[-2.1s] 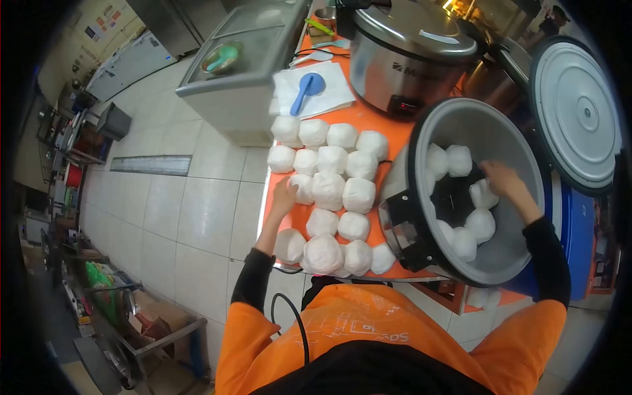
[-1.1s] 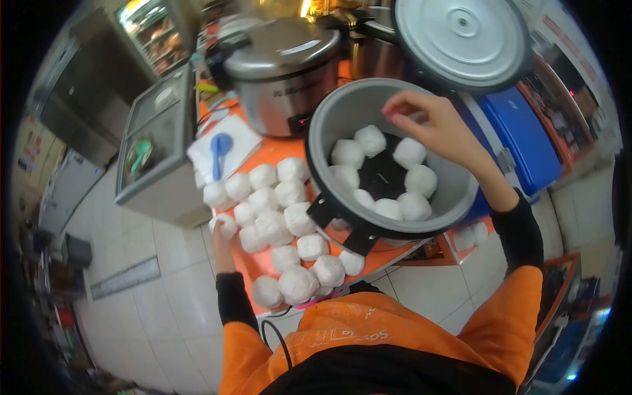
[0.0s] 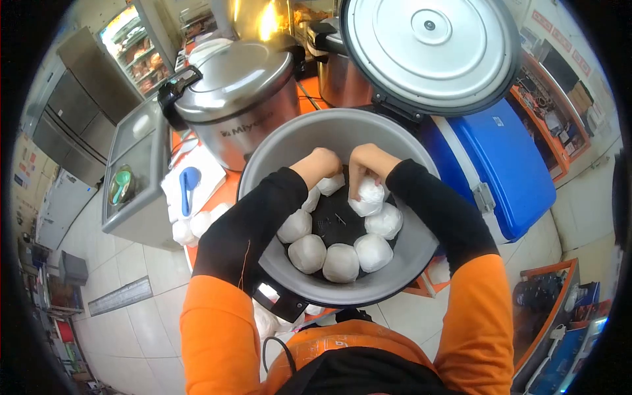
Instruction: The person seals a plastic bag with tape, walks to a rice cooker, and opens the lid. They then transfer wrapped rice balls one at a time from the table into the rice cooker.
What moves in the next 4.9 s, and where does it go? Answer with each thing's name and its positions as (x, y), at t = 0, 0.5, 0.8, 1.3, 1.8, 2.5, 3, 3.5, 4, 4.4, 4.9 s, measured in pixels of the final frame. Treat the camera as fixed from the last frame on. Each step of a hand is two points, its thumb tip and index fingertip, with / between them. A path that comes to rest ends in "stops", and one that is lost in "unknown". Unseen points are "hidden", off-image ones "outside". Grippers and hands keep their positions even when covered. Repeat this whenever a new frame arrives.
white wrapped rice ball: (366, 197) (368, 198) (368, 198) (368, 198) (368, 198) (375, 200) stops
white wrapped rice ball: (334, 164) (341, 166) (347, 184) (350, 183) (354, 184) stops
white wrapped rice ball: (234, 266) (234, 266) (234, 266) (234, 266) (234, 266) (234, 266) (234, 266) (234, 266) (234, 266) (236, 268) (185, 265)
left hand: (331, 172)/(334, 170) (317, 173)/(317, 172) (278, 187)/(294, 182) (155, 321)/(154, 298) (179, 337)/(175, 323) (183, 319)/(180, 307) (176, 326)/(173, 316) (175, 328)/(171, 318) (189, 305)/(188, 295) (228, 265)/(224, 258) (187, 279)/(158, 254)
right hand: (362, 203)/(372, 184) (352, 169)/(340, 152) (357, 185)/(354, 176) (353, 183)/(350, 174) (351, 175)/(350, 174) (378, 202)/(382, 191) (359, 176)/(357, 167) (359, 175)/(357, 174) (312, 176)/(297, 168) (205, 300)/(191, 292) (210, 282)/(191, 242)

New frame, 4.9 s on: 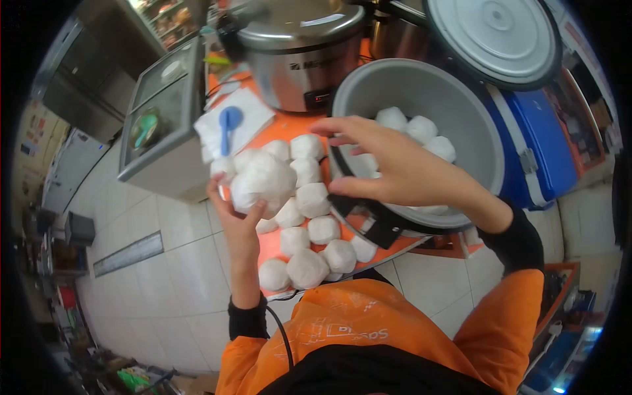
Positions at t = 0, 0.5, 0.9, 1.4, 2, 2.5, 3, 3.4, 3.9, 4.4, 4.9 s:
white wrapped rice ball: (263, 184) (406, 149) (391, 160) stops
white wrapped rice ball: (294, 241) (294, 241) (295, 240) (273, 220) (426, 155) (415, 159) stops
white wrapped rice ball: (222, 169) (222, 169) (222, 169) (222, 169) (222, 169) (222, 169) (222, 169) (225, 171) (224, 162) (386, 107) (366, 126)
left hand: (264, 201)/(221, 173) (278, 239)/(274, 235) (293, 244)/(281, 236) (276, 235)/(261, 202) (297, 144)/(247, 103) (227, 268)/(205, 261) (232, 255)/(223, 246) (220, 167)/(218, 175) (219, 168)/(204, 156) (245, 145)/(216, 137) (262, 216)/(251, 213)
right hand: (341, 182)/(324, 131) (411, 151)/(405, 141) (393, 160)/(393, 151) (414, 123)/(401, 110) (423, 157)/(423, 138) (426, 161)/(402, 141) (421, 168)/(414, 153) (349, 136)/(347, 119) (348, 120)/(340, 109) (392, 107)/(389, 96) (371, 122)/(369, 106)

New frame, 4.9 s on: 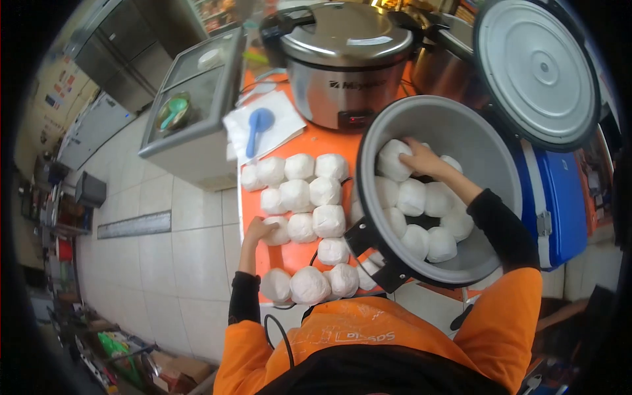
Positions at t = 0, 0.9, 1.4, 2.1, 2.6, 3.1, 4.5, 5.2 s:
white wrapped rice ball: (275, 230) (405, 182) (387, 187) stops
white wrapped rice ball: (271, 171) (271, 171) (271, 171) (272, 171) (416, 189) (397, 220) stops
white wrapped rice ball: (295, 195) (295, 195) (295, 195) (295, 195) (295, 195) (295, 195) (439, 146) (425, 150)
left hand: (276, 225)/(265, 219) (379, 139)/(339, 70) (256, 191)/(244, 180) (277, 167)/(255, 163) (410, 202)/(365, 132) (266, 199)/(259, 195) (380, 129)/(331, 71) (285, 226)/(279, 216)
right hand: (401, 157)/(402, 139) (416, 190)/(413, 167) (398, 194)/(402, 179) (457, 192)/(460, 166) (425, 232)/(414, 172) (402, 223)/(392, 219) (445, 144)/(442, 140) (366, 258)/(357, 237)

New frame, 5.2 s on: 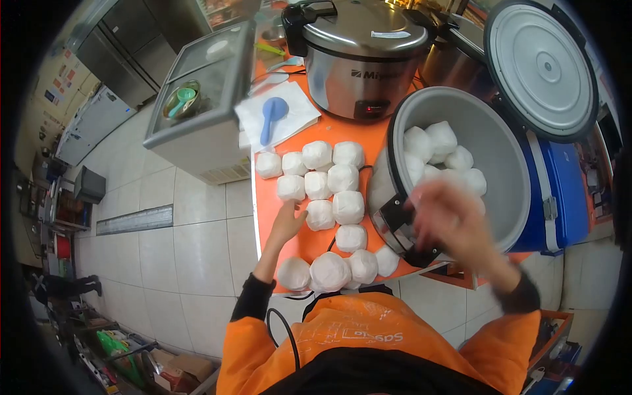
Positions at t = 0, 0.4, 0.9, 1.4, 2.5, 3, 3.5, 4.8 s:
white wrapped rice ball: (351, 238) (349, 238) (342, 239) (428, 260) (458, 155) (462, 154) stops
white wrapped rice ball: (320, 214) (320, 213) (315, 216) (303, 217) (280, 235) (498, 159) (481, 181) (482, 179)
left hand: (306, 212)/(299, 201) (323, 220)/(308, 202) (318, 222)/(311, 213) (303, 226)/(302, 209) (273, 250)/(270, 228) (491, 161)/(474, 107) (319, 202)/(295, 159) (268, 161)/(257, 161)
right hand: (422, 220)/(412, 200) (352, 244)/(365, 223) (342, 252)/(352, 229) (420, 278)/(462, 256) (458, 159)/(459, 136) (507, 174)/(486, 143) (486, 175)/(482, 171) (284, 198)/(286, 179)

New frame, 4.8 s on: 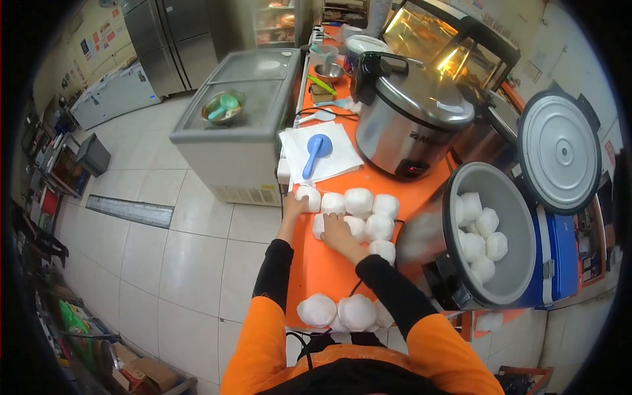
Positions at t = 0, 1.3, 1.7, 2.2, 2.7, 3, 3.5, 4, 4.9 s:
white wrapped rice ball: (323, 226) (492, 266) stops
white wrapped rice ball: (308, 198) (298, 256) (322, 268) (519, 236) (479, 274) (464, 276) stops
white wrapped rice ball: (333, 203) (333, 203) (333, 203) (333, 203) (333, 203) (333, 203) (333, 203) (333, 203) (376, 191)
left hand: (307, 195)/(293, 191) (288, 265)/(284, 251) (309, 286)/(297, 259) (507, 243)/(512, 211) (452, 254)/(455, 255) (460, 240)/(460, 239) (436, 210)/(454, 186) (337, 237)/(332, 233) (377, 196)/(347, 183)
right hand: (321, 236)/(327, 218) (496, 278)/(492, 253) (494, 276)/(490, 254) (518, 254)/(503, 233) (480, 279)/(471, 272) (469, 287)/(458, 274) (492, 271)/(486, 261) (497, 261)/(491, 246) (542, 248)/(541, 232)

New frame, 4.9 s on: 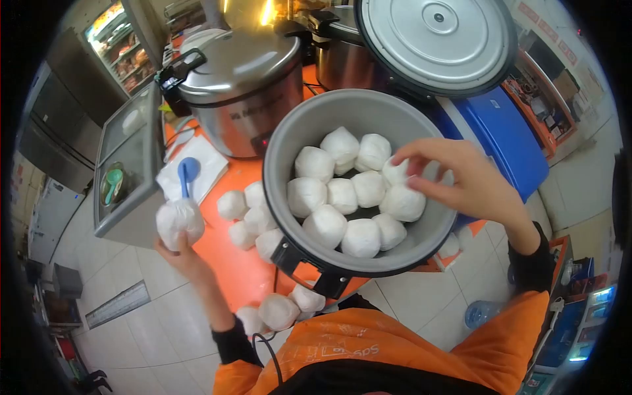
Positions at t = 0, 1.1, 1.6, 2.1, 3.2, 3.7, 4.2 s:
white wrapped rice ball: (180, 223) (387, 230) (391, 234) (392, 228) stops
white wrapped rice ball: (232, 205) (232, 205) (232, 205) (232, 205) (345, 181) (340, 186) (340, 189)
left hand: (179, 230)/(163, 227) (229, 284)/(207, 251) (213, 290)/(195, 266) (222, 211)/(216, 214) (220, 203)/(183, 171) (239, 276)/(234, 266) (264, 229)/(246, 222)
right hand: (417, 186)/(404, 162) (397, 235)/(376, 222) (392, 244)/(373, 221) (357, 207)/(331, 177) (351, 179)/(338, 166) (345, 184)/(340, 164) (380, 169)/(370, 140)

